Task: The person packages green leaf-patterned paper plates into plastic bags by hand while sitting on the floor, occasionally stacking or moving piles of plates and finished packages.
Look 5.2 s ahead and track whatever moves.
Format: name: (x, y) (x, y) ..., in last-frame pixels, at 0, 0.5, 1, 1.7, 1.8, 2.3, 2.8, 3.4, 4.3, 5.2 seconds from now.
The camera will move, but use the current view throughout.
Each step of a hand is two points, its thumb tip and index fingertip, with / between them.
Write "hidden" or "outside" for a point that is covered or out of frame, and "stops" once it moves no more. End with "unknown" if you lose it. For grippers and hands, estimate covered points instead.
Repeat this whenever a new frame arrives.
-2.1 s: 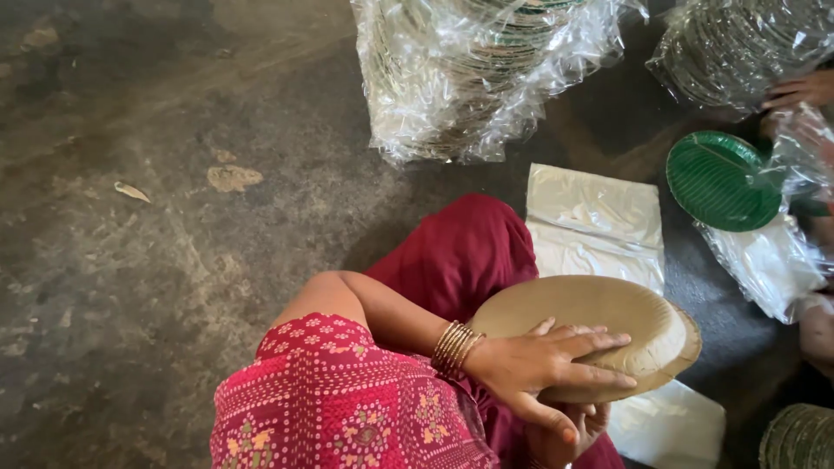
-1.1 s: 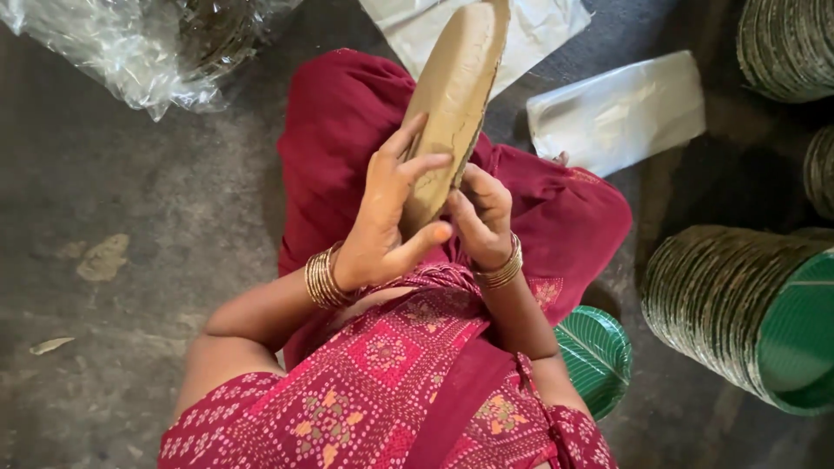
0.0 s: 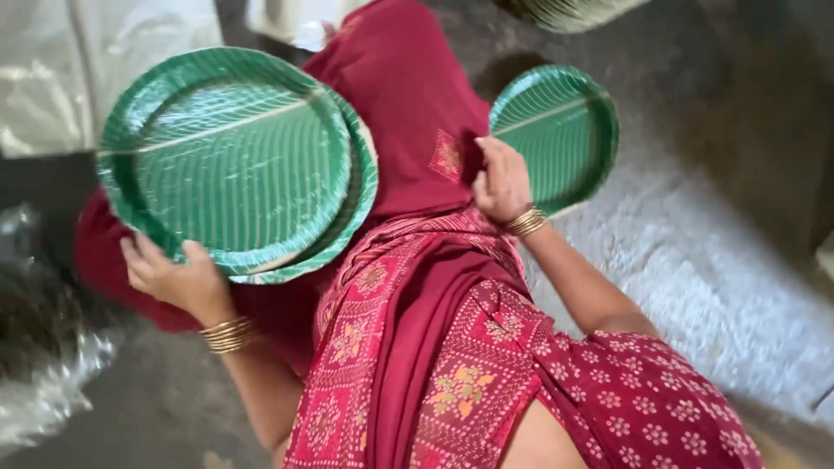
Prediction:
bunch of green leaf-patterned paper plates: (235, 163) (263, 164) (265, 170) (277, 174) (276, 172) (278, 175) (274, 180) (258, 152) (413, 123) (399, 165)
green leaf-patterned paper plate: (553, 138) (617, 86) hidden hidden hidden hidden hidden hidden hidden hidden
left hand: (170, 255)/(114, 246) (207, 219)/(132, 196) (160, 234)/(145, 191) (215, 225)/(173, 191) (215, 224)/(174, 191) (218, 225)/(176, 193) (211, 229)/(154, 197) (183, 212)/(148, 184) (273, 117)/(304, 117) (109, 88)/(101, 89)
right hand: (480, 173)/(481, 144) (571, 151)/(580, 145) (347, 252)/(334, 247) outside outside outside outside outside (400, 268)/(345, 241) (390, 225)/(365, 202)

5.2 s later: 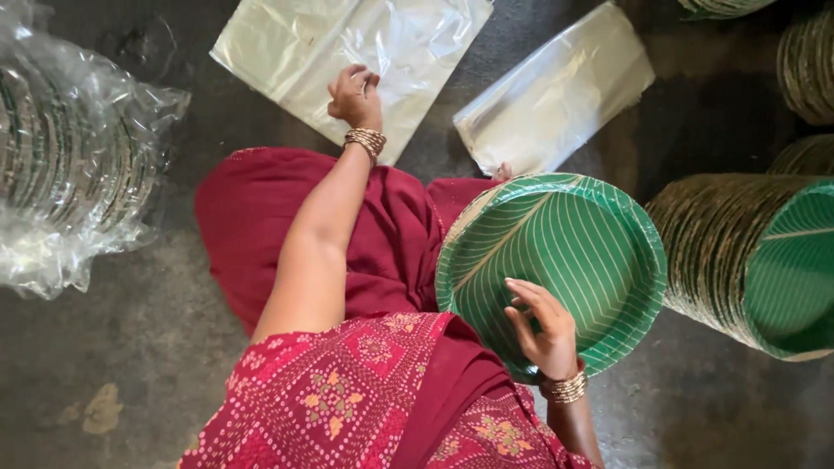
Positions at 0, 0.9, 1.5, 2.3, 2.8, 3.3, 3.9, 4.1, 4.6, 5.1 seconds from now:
bunch of green leaf-patterned paper plates: (551, 276) (651, 296) stops
clear plastic bag: (358, 59) (529, 201) (525, 205) (477, 201) (477, 224) (475, 235) (466, 243) (467, 261) (478, 256) (519, 240)
clear plastic bag: hidden hidden hidden hidden hidden (298, 87) (274, 94) (266, 97) (222, 91) (222, 91)
left hand: (376, 78)/(373, 75) (509, 295)/(508, 291) (500, 306)/(510, 273) (482, 269)/(486, 266) (366, 182)/(367, 186) (276, 81)/(289, 67) unknown
right hand: (508, 310)/(511, 282) (560, 276)/(531, 257) (512, 295)/(529, 294) (554, 270)/(515, 263) (572, 255)/(563, 259) (571, 267)/(567, 270) (558, 278)/(560, 261) (561, 281)/(568, 277) (537, 292)/(554, 292) (596, 279)/(621, 281)

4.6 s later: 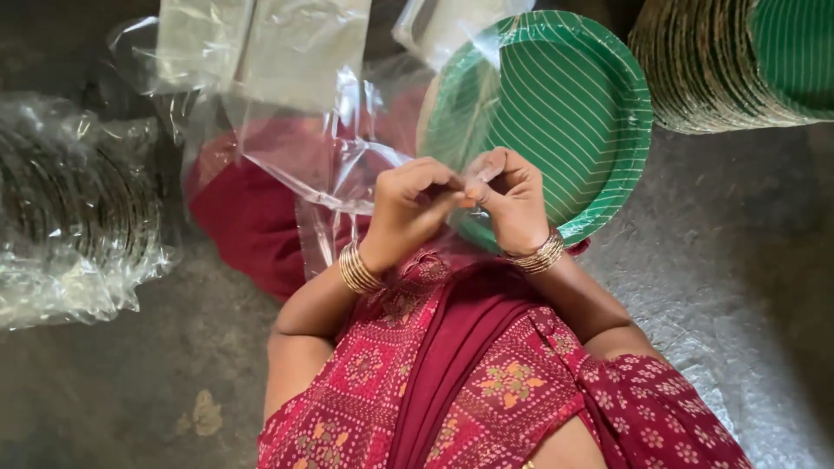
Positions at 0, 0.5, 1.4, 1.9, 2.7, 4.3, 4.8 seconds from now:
bunch of green leaf-patterned paper plates: (537, 130) (537, 130) (537, 130) (537, 130) (495, 115) hidden hidden
clear plastic bag: (391, 169) (418, 137) (473, 55) outside (489, 45) hidden hidden
left hand: (457, 191)/(449, 174) (341, 110)/(333, 111) (382, 41)/(375, 48) outside (392, 105)/(401, 69) unknown
right hand: (470, 184)/(487, 178) (532, 149)/(556, 140) (569, 8)/outside (655, 1)/outside (595, 93)/(644, 61) (469, 143)/(457, 121) (668, 59)/(697, 25)

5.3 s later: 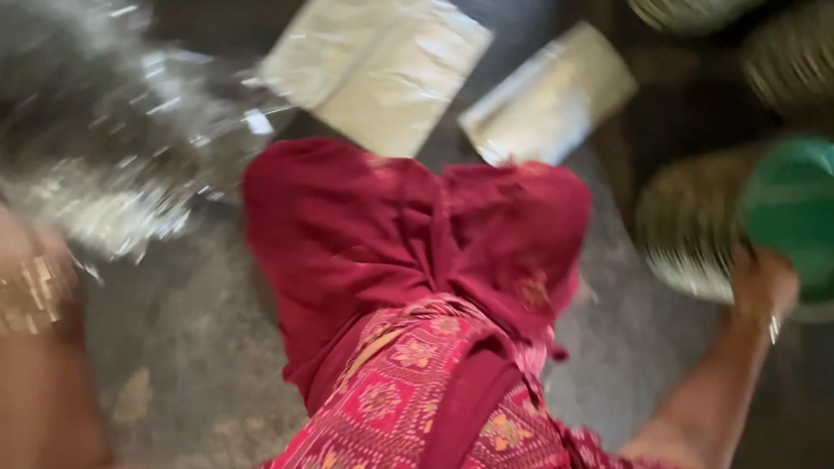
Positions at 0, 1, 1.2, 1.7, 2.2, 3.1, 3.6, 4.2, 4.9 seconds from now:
bunch of green leaf-patterned paper plates: (795, 215) (503, 163) (550, 170) (587, 200) (590, 199) (525, 214) (489, 198) (572, 144) (599, 169)
right hand: (744, 254)/(756, 253) (476, 283)/(477, 265) (485, 279)/(496, 234) (547, 265)/(559, 236) (535, 263)/(552, 233) (666, 263)/(667, 259) (736, 239)/(747, 233) (562, 268)/(572, 235) (556, 253)/(554, 243)

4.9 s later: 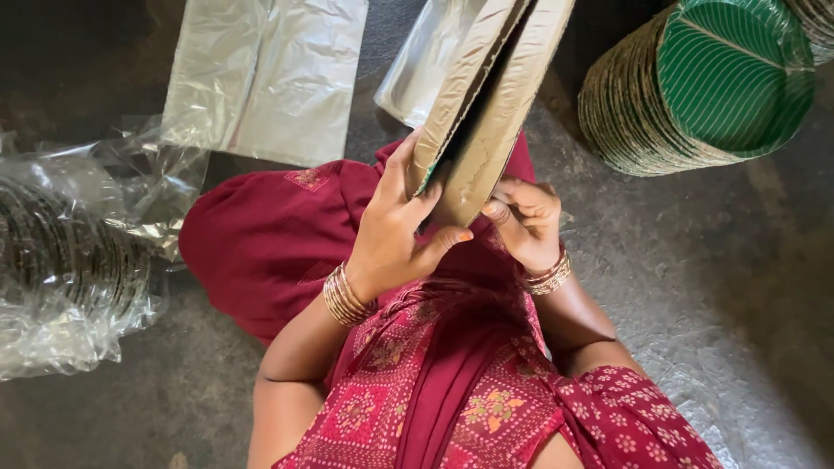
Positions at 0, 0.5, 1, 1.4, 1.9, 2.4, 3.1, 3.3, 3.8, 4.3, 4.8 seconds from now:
bunch of green leaf-patterned paper plates: (485, 98) (504, 103) (503, 102) (501, 103) (496, 102) (463, 89) (389, 105) (366, 132) stops
green leaf-patterned paper plate: hidden hidden hidden hidden hidden (579, 143) (606, 249) (614, 275) stops
few green leaf-patterned paper plates: (735, 76) (735, 76) (735, 76) (735, 76) (735, 76) (735, 76) (735, 76) (735, 76) (798, 78) (787, 70) (795, 61)
left hand: (471, 235)/(446, 179) (479, 242)/(459, 179) (480, 239)/(460, 175) (476, 239)/(453, 182) (476, 235)/(455, 179) (452, 213)/(441, 175) (332, 155)/(291, 112) (319, 181)/(279, 138) (323, 175)/(311, 147) stops
right hand: (484, 198)/(480, 188) (498, 206)/(483, 191) (504, 210)/(493, 199) (502, 202)/(487, 192) (485, 198)/(496, 163) (477, 227)/(465, 206) (546, 292)/(546, 270) (563, 299)/(562, 283) (701, 120)/(721, 103) (710, 111)/(720, 107) (696, 122)/(724, 103)

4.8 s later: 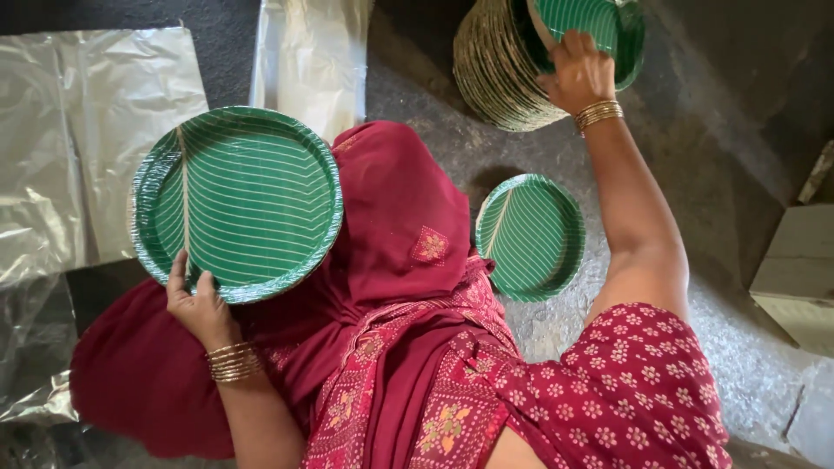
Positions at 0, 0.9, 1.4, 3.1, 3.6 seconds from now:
clear plastic bag: (33, 341) (33, 341) (33, 341) hidden (217, 157)
bunch of green leaf-patterned paper plates: (236, 205) (232, 207) (263, 175) (378, 233) (340, 249)
left hand: (208, 272)/(182, 250) (205, 276)/(180, 253) (217, 276)/(161, 262) unknown
right hand: (542, 78)/(558, 54) (556, 65)/(561, 46) (575, 69)/(569, 48) (382, 285)/(347, 260) (331, 316)/(302, 206)

